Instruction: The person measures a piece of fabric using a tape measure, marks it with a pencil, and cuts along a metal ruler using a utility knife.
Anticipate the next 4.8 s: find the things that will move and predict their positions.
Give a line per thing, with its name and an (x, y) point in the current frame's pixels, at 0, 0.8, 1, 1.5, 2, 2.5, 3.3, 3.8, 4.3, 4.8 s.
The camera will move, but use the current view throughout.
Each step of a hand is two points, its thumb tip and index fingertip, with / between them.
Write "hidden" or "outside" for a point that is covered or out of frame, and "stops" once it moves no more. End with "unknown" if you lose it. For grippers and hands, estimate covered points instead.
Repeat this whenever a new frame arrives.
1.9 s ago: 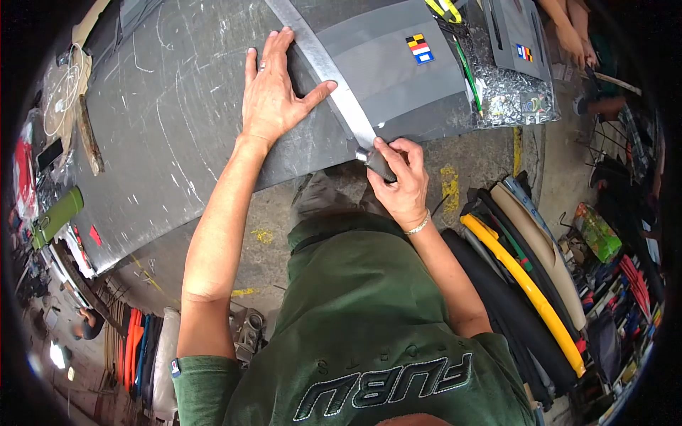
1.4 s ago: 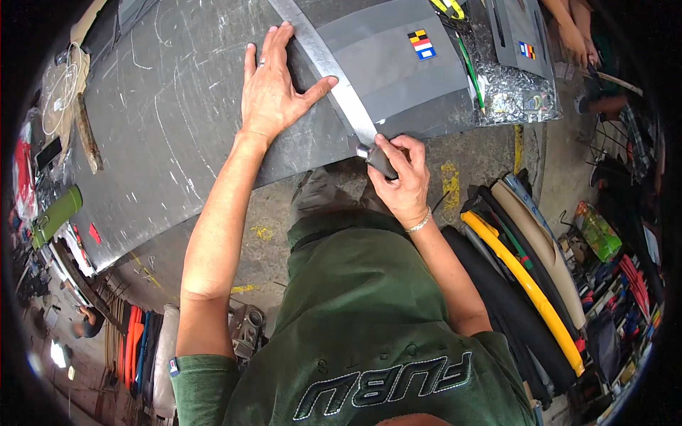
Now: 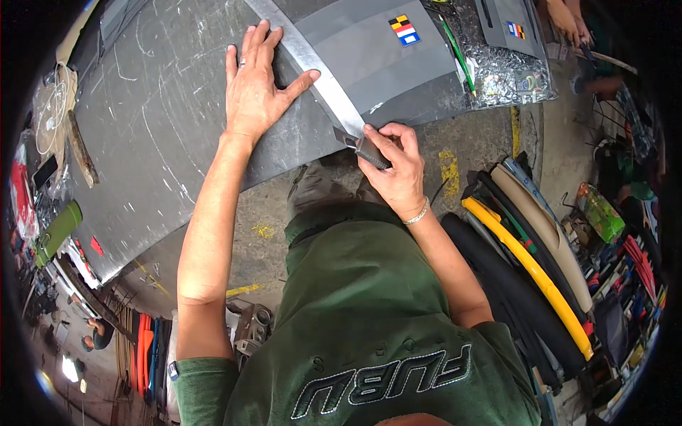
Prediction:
long metal ruler: (315, 75) (321, 78) (316, 76) (303, 58) (309, 61) (309, 63) (310, 68) (309, 69) (315, 74) (315, 75)
utility knife: (365, 149) (396, 138) (365, 102) (321, 53) (314, 46) (314, 48) (309, 47) (311, 49) (326, 2) (314, 9)
left hand: (316, 76)/(278, 29) (320, 81)/(294, 40) stops
right hand: (363, 161)/(367, 127) (383, 147)/(394, 116) (369, 119)/(373, 80) (331, 67)/(321, 35) (330, 62)/(317, 32) (331, 65)/(316, 36) (326, 67)/(312, 32) (329, 70)/(314, 35) (326, 18)/outside outside

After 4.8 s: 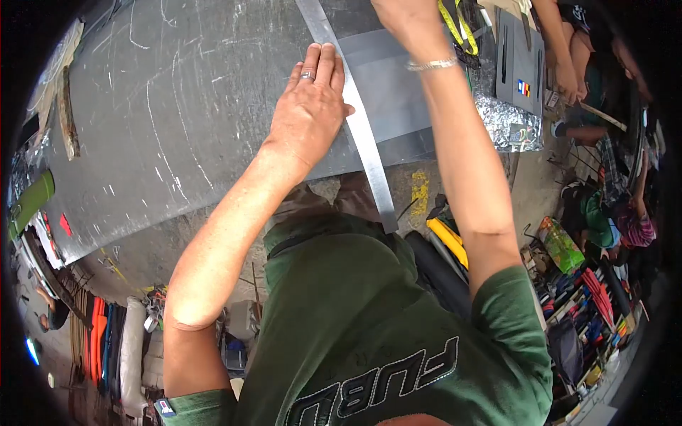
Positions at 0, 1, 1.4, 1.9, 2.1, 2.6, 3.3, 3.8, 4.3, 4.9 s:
long metal ruler: (352, 100) (353, 101) (354, 101) (353, 102) (353, 101) (355, 104) (234, 90) stops
utility knife: (375, 32) (343, 45) (342, 45) (335, 45) (362, 67) (419, 122) (465, 182) (501, 176) (540, 383) (540, 383)
gray fabric panel with flag patch: (392, 87) (392, 87) (392, 87) (392, 87) (392, 87) (392, 87) (392, 87) (404, 127) (369, 177) (341, 190)
thin pale fabric edge trimming: hidden hidden hidden hidden hidden hidden hidden (345, 33) (299, 42) (303, 47)
left hand: (347, 103)/(334, 54) (346, 103)/(336, 54) (348, 103)/(336, 54) (347, 104)/(337, 54) (347, 103)/(337, 53) (348, 104)/(335, 55) (240, 74)/(217, 36) (328, 75)/(313, 51) (275, 88)/(276, 69) (265, 88)/(266, 69)
right hand: outside outside outside outside outside outside (424, 140)/(445, 116) (449, 116)/(474, 96) (341, 94)/(340, 65) (368, 49)/(368, 43)

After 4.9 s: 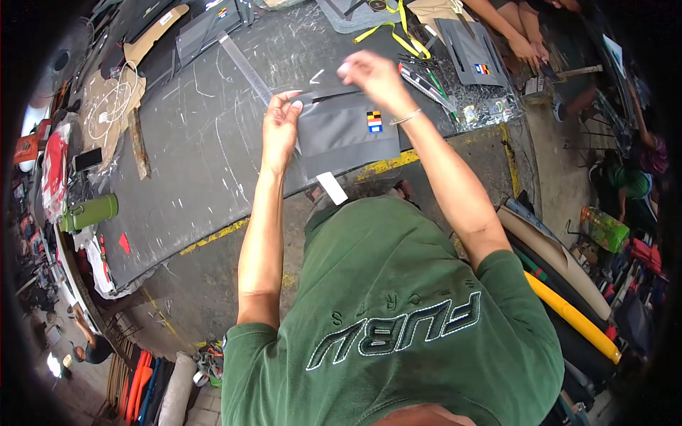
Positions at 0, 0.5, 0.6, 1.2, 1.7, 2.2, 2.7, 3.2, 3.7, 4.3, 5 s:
long metal ruler: (273, 106) (273, 106) (273, 106) (273, 106) (273, 106) (273, 106) (273, 106) (273, 106) (273, 106) (273, 106) (280, 124)
utility knife: (420, 83) (420, 83) (420, 83) (420, 83) (420, 83) (410, 75) (439, 92) (405, 96) (428, 94) (456, 152) (400, 152)
gray fabric panel with flag patch: (346, 131) (390, 116) (384, 119) (382, 120) (344, 131) (345, 135) (358, 138) (359, 139) (361, 140) (356, 127) (360, 125)
narrow dark gray fabric strip: (335, 95) (396, 86) (391, 85) (513, 82) hidden hidden hidden hidden hidden hidden hidden
thin pale fabric edge trimming: (315, 78) hidden hidden hidden hidden hidden (373, 82) hidden hidden (311, 180) hidden
left hand: (299, 104)/(298, 94) (320, 104)/(310, 95) (348, 108)/(320, 91) (357, 113)/(330, 98) (309, 107)/(298, 97) (315, 102)/(312, 99) (351, 98)/(350, 92) (364, 102)/(364, 94) (360, 106)/(360, 91) (314, 164)/(300, 185) (326, 203)/(327, 200)
right hand: (347, 69)/(348, 67) (443, 50)/(440, 52) (437, 47)/(434, 47) (521, 74)/(520, 74) (363, 17)/(365, 9) (417, 89)/(425, 79) (438, 100)/(434, 84) (375, 114)/(385, 107) (401, 95)/(411, 95) (435, 154)/(444, 159) (380, 157)/(384, 153)

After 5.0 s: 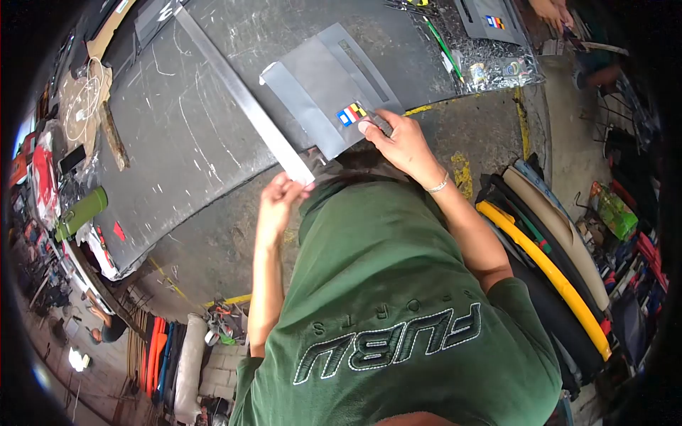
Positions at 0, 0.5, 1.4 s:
long metal ruler: (242, 96) (326, 83) (341, 66)
utility knife: (382, 125) (403, 135) (381, 133)
gray fabric panel with flag patch: (330, 92) (341, 79) (341, 79)
left hand: (300, 182)/(303, 176) (350, 132)/(345, 129) (345, 69)/(320, 38)
right hand: (357, 130)/(365, 122) (392, 145)/(393, 140) (384, 142)/(388, 106)

